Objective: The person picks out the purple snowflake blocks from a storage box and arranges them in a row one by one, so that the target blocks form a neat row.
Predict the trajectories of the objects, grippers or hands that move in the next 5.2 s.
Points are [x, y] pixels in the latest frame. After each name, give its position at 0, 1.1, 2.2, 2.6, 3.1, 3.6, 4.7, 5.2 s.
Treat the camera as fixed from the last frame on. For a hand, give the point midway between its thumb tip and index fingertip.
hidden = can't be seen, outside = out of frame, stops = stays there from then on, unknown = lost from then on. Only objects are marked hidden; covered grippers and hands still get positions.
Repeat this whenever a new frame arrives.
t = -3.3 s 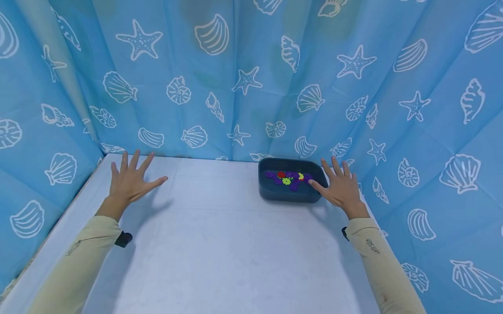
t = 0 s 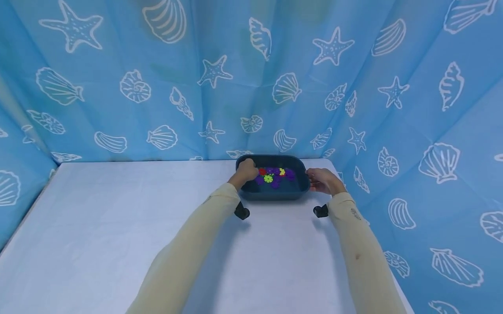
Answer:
left hand: [259, 171] [266, 175] [280, 186] [280, 186] [281, 186] [281, 181] [230, 169] [225, 177]

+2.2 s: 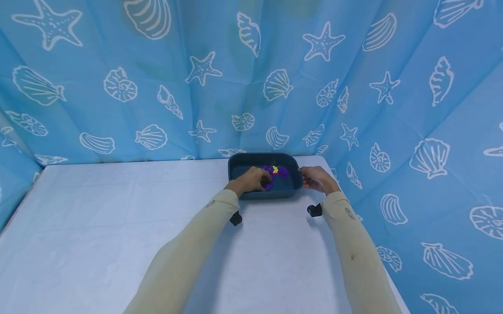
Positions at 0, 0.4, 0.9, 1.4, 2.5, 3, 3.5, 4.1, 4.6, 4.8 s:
purple snowflake block: hidden hidden hidden hidden [214, 169] [209, 176] stops
left hand: [273, 184] [273, 185] [274, 185] [274, 179] [222, 169] [218, 177] [217, 177] [226, 159] [256, 160] [262, 166]

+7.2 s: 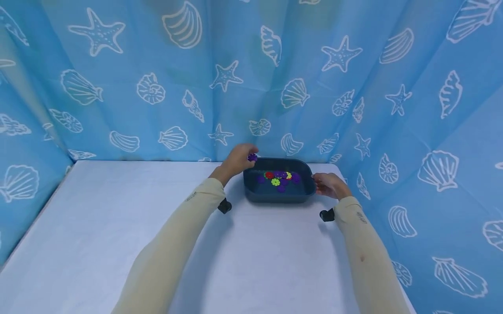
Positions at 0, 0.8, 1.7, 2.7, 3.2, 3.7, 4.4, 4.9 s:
purple snowflake block: [252, 157] [213, 176] stops
purple snowflake block: [261, 180] [261, 180] [261, 180] hidden hidden hidden [258, 159] [215, 164]
left hand: [260, 158] [222, 175] [224, 177] [272, 171] [267, 178] [268, 177] [264, 160] [223, 165]

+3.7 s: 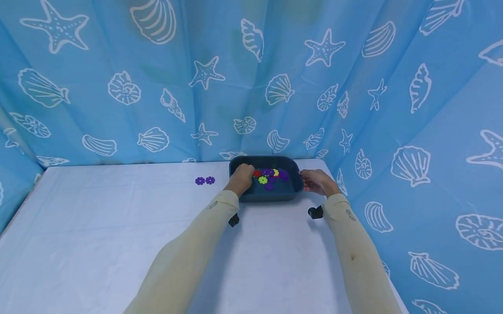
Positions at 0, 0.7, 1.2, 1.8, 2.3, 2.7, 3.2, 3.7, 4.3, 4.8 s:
purple snowflake block: hidden [244, 158] [200, 165] [188, 178] stops
left hand: [255, 176] [250, 158] [208, 165] [196, 177] [197, 177] [198, 177] [228, 157] [267, 169] [274, 184] [274, 188]

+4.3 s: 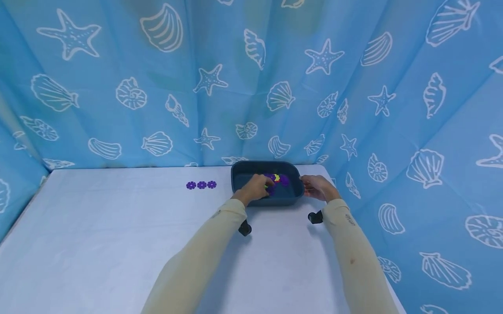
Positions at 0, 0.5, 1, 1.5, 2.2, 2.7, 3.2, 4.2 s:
purple snowflake block: hidden hidden hidden [267, 182] [215, 167] [180, 181] [179, 185] hidden
left hand: [275, 189] [275, 193] [275, 194] [272, 181] [224, 167] [190, 179] [189, 183] [221, 161]

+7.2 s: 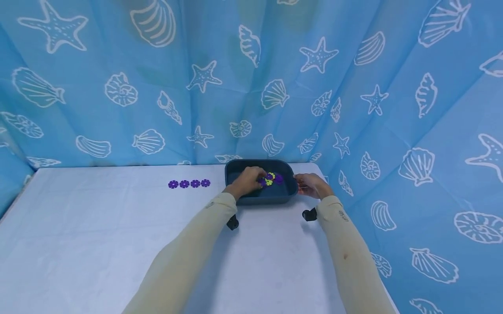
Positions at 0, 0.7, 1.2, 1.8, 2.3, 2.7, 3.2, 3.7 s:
purple snowflake block: [263, 181] [225, 164] [177, 173] [161, 184] stops
left hand: [267, 179] [231, 163] [185, 171] [170, 181] [171, 181] [170, 181] [180, 172] [232, 161]

